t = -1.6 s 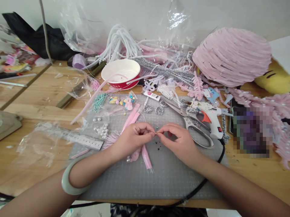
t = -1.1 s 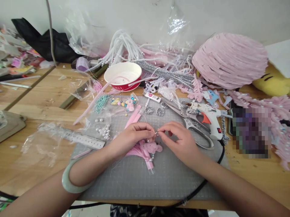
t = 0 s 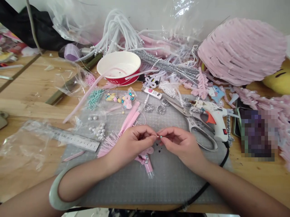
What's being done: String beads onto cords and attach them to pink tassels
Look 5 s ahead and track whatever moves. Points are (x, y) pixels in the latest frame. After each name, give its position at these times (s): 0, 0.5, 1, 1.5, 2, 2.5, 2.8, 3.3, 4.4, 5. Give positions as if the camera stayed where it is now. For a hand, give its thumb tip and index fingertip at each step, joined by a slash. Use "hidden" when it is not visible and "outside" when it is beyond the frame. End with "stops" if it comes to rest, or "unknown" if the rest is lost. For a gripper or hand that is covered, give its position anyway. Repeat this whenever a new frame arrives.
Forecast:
pink charm on a tassel cord: (145, 153) (144, 155) (144, 157) (144, 158) stops
small teal bead: (161, 137) (160, 138) (160, 139) (158, 140) stops
left hand: (158, 137)/(157, 142) (156, 139)/(156, 143) (156, 142)/(154, 145) (156, 144)/(153, 147) (155, 144)/(152, 147) (156, 143)/(152, 147) (156, 143)/(152, 146) (155, 146)/(153, 148) stops
right hand: (161, 140)/(159, 137) (161, 142)/(159, 138) (160, 143)/(158, 140) (160, 144)/(157, 141) (161, 144)/(158, 143) (162, 142)/(157, 141) stops

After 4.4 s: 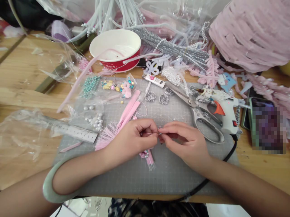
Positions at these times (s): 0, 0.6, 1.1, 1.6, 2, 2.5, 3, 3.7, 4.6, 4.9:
pink charm on a tassel cord: (145, 153) (144, 152) (145, 152) (145, 151) (146, 151) (147, 149) (147, 148) (148, 147) (151, 145) (151, 145)
left hand: (159, 139)/(155, 141) (159, 138)/(155, 140) (160, 137)/(157, 141) (159, 137)/(156, 141) (160, 136)/(156, 141) (162, 133)/(157, 139) (162, 132)/(158, 139) (162, 133)/(158, 139) (163, 130)/(161, 136) (164, 130)/(161, 136)
right hand: (164, 136)/(157, 134) (163, 136)/(158, 134) (163, 137)/(158, 135) (163, 136)/(158, 134) (164, 135)/(155, 133) (163, 135)/(156, 132) (162, 136)/(161, 133) (162, 135)/(160, 133) (164, 131)/(161, 130) (165, 131)/(161, 130)

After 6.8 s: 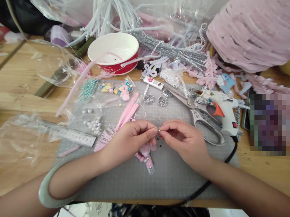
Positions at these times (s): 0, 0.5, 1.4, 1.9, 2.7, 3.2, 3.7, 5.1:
left hand: (161, 131)/(157, 142) (159, 128)/(159, 128) (158, 132)/(157, 135) (160, 132)/(157, 135) (159, 133)/(158, 136) (159, 133)/(157, 135) (159, 133)/(158, 135) (159, 133)/(156, 131)

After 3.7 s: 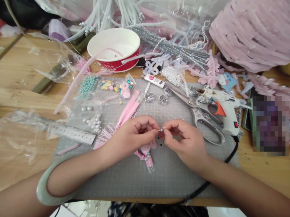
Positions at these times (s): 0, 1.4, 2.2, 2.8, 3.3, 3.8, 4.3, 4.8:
pink charm on a tassel cord: (149, 146) (146, 148) (145, 150) (145, 150) (146, 149) (146, 147) (157, 145) (159, 153)
small teal bead: (161, 130) (160, 130) (160, 132) (159, 132) (160, 131) (159, 134) (159, 138) hidden
left hand: (160, 132)/(159, 133) (160, 132)/(157, 130) (159, 134)/(156, 136) (159, 134)/(156, 135) (159, 131)/(156, 133) (163, 131)/(160, 134) (162, 127)/(165, 136) (167, 137)/(167, 130)
right hand: (164, 133)/(164, 133) (162, 135)/(161, 132) (163, 136)/(160, 134) (163, 135)/(159, 135) (163, 136)/(162, 135) (166, 133)/(168, 137) (179, 125)/(180, 130) (173, 129)/(169, 133)

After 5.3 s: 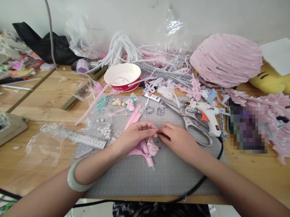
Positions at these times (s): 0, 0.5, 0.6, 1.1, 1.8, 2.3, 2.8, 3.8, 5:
pink charm on a tassel cord: (153, 147) (146, 151) (146, 151) (145, 152) (146, 153) (146, 154) (146, 153) (143, 153) (142, 154)
left hand: (158, 131)/(156, 131) (159, 134)/(157, 136) (159, 134)/(157, 136) (160, 136)/(157, 138) (161, 137)/(156, 138) (160, 137)/(157, 138) (160, 135)/(158, 137) (158, 134)/(155, 137) (158, 136)/(156, 139)

